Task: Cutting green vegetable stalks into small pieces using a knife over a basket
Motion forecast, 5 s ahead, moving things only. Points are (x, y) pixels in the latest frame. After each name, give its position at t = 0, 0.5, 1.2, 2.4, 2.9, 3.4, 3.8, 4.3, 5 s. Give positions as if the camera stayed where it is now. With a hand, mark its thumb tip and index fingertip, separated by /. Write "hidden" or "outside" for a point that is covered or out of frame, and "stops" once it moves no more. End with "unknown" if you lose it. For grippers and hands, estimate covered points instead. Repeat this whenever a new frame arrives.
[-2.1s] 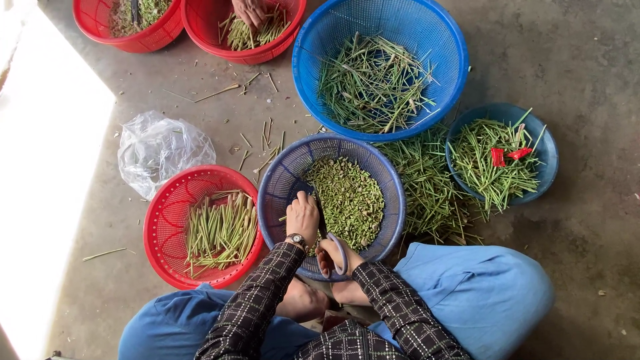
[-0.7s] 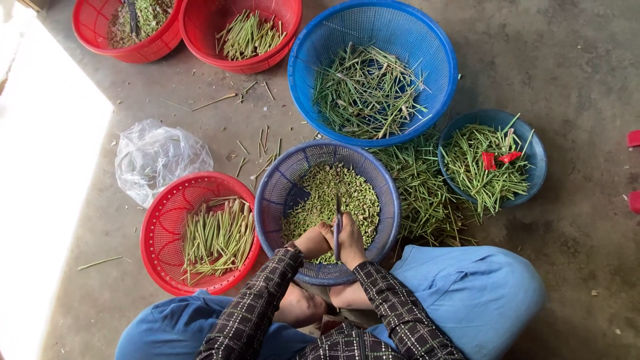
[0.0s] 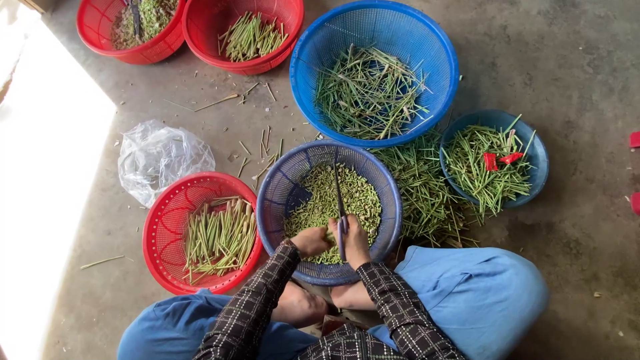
large scissors with purple handles: (342, 212) (320, 238) (323, 236) (334, 243) (323, 238) (328, 237) (332, 232) (338, 229) (335, 237)
bunch of short green stalks: (329, 236) (299, 197) hidden (303, 208) hidden hidden hidden (304, 205) (305, 224)
left hand: (332, 251)/(326, 245) (294, 207)/(291, 204) (304, 212)/(305, 211) (301, 216)/(299, 210) (304, 221)/(304, 217) (307, 217)/(306, 215) (313, 219)/(314, 217) (311, 208)/(310, 208) (320, 233)/(310, 241)
right hand: (328, 220)/(338, 229) (315, 242)/(322, 258) (319, 250)/(322, 263) (325, 241)/(330, 264) (317, 249)/(321, 254) (321, 251)/(327, 264) (332, 251)/(334, 260) (327, 234)/(344, 248) (325, 249)/(343, 245)

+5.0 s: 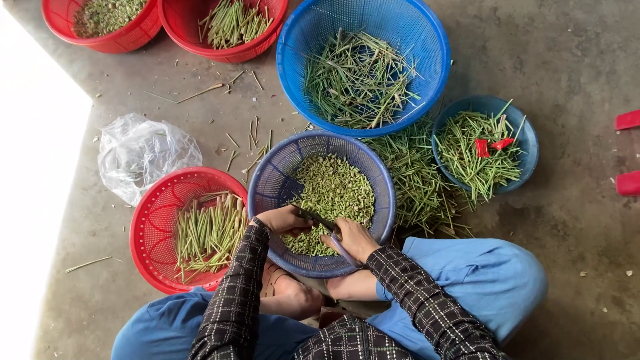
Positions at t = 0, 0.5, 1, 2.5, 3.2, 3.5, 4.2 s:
bunch of short green stalks: (299, 213) (300, 218) (298, 201) (291, 210) (292, 198) (297, 203) (297, 209)
left hand: (315, 222)/(305, 230) (314, 227)/(306, 234) (307, 204)/(306, 207) (301, 214)/(287, 222) (297, 198)/(294, 204) (301, 210)/(298, 212) (307, 214)/(296, 224)
right hand: (320, 237)/(337, 233) (322, 245)/(337, 239) (326, 226)/(345, 234) (322, 240)/(339, 242) (321, 229)/(342, 231) (319, 234)/(337, 226) (317, 238)/(338, 238)

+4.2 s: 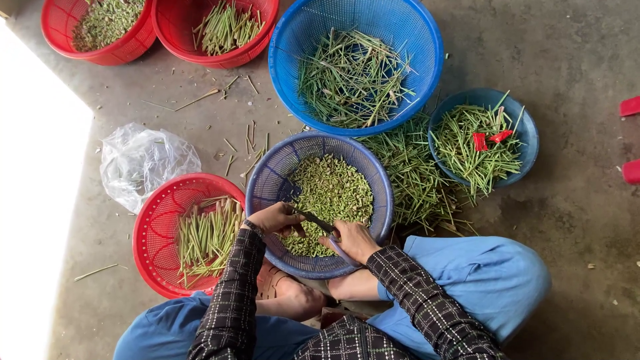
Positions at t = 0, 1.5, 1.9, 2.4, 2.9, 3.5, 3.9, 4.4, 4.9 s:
large scissors with purple handles: (326, 227) (331, 223) (326, 226) (329, 225) (327, 227) (328, 226) (330, 221) (329, 220) (385, 143)
left hand: (306, 216)/(295, 226) (294, 206)/(291, 213) (305, 218)/(303, 234) (298, 211)/(299, 223) (305, 216)/(301, 232) (298, 209)/(300, 215) (295, 206)/(297, 214) (303, 207)/(304, 215) (312, 150)/(307, 150)
right hand: (317, 240)/(339, 238) (321, 233)/(342, 233) (316, 240)/(338, 235) (321, 235)/(344, 239) (315, 240)/(338, 237) (320, 236)/(343, 238) (322, 231)/(343, 235) (319, 232)/(343, 231) (387, 154)/(409, 142)

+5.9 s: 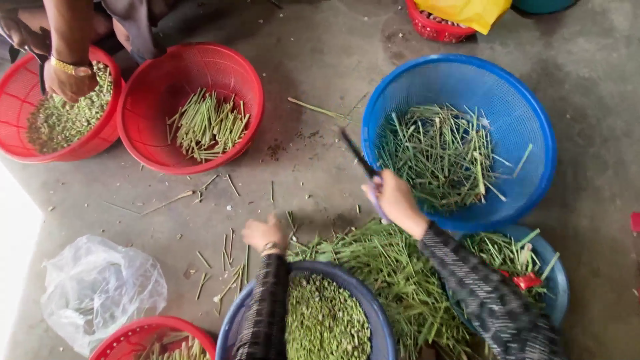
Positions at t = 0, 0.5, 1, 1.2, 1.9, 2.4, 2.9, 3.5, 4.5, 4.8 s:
large scissors with purple handles: (369, 170) (324, 106) (336, 148) (365, 188) (415, 226) (396, 240) (395, 249) (411, 260) outside outside
single long green stalk: (318, 109) (316, 104) (326, 147) (342, 177) (347, 216) (366, 234) (379, 245) (356, 239) outside outside
left hand: (273, 217)/(255, 222) (265, 239)/(261, 222) (268, 218)/(264, 209) (313, 195)/(303, 181) (334, 201)/(338, 196) (355, 217)/(357, 210) (366, 238)/(377, 227) (349, 228)/(351, 219) (296, 344)/(307, 330) outside/(290, 349)
right hand: (359, 189)/(373, 187) (329, 118)/(339, 111) (335, 164)/(341, 161) (365, 207)/(368, 199) (397, 237)/(411, 241) (393, 248)/(389, 267) (391, 267)/(405, 255) (399, 271)/(415, 279) outside outside

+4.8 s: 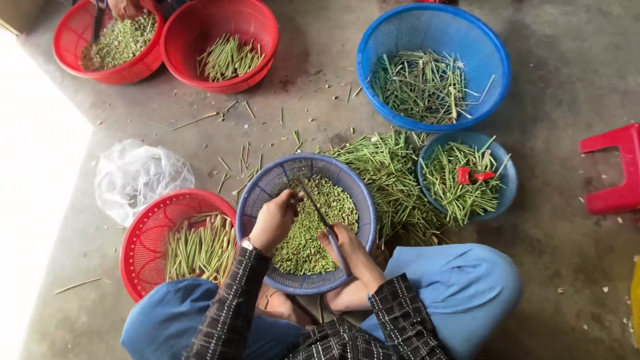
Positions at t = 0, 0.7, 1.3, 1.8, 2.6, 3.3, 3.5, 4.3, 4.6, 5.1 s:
large scissors with purple handles: (327, 228) (317, 235) (314, 240) (310, 238) (312, 243) stops
single long green stalk: (295, 196) (293, 214) (289, 221) (287, 217) (291, 219) (285, 217) (288, 220) (284, 223) (290, 224) (291, 224)
left hand: (291, 207)/(297, 201) (294, 220)/(296, 216) (286, 225)/(288, 223) (282, 224)/(287, 220) (288, 227)/(291, 225) (280, 229)/(285, 226) (282, 233)/(286, 226) (279, 233)/(284, 230) (285, 235)/(290, 232) (288, 232)/(292, 231)
right hand: (318, 236)/(326, 239) (306, 242)/(319, 256) (304, 247)/(323, 262) (316, 267)/(316, 258) (303, 251)/(320, 261) (302, 252)/(323, 265) (300, 252)/(318, 264) (305, 249)/(322, 261) (300, 252)/(318, 264) (300, 253)/(319, 263)

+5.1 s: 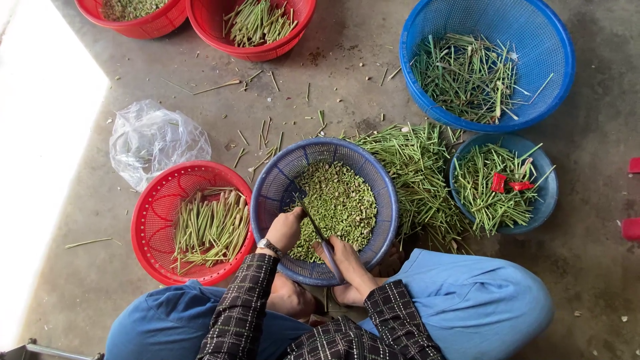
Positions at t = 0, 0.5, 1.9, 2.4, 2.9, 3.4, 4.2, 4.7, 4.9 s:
large scissors with purple handles: (320, 236) (321, 235) (339, 236) (336, 233) (327, 233) (329, 231) (319, 234) (338, 218) (348, 215)
bunch of pale green stalks: hidden hidden (204, 217) (212, 207) (176, 198) (158, 190) (292, 212) (305, 215) (328, 234)
left hand: (298, 218)/(302, 217) (297, 216)/(300, 215) (197, 214)/(192, 213) (222, 216)/(212, 215) (194, 195)/(190, 200) (180, 188)/(176, 185) (293, 220)/(290, 209) (306, 223)/(300, 207) (336, 242)/(327, 215)
right hand: (310, 245)/(327, 256) (310, 245)/(327, 254) (327, 244)/(344, 260) (325, 239)/(342, 257) (316, 243)/(332, 254) (315, 245)/(333, 253) (315, 253)/(328, 250) (318, 234)/(336, 231) (322, 229)/(338, 229)

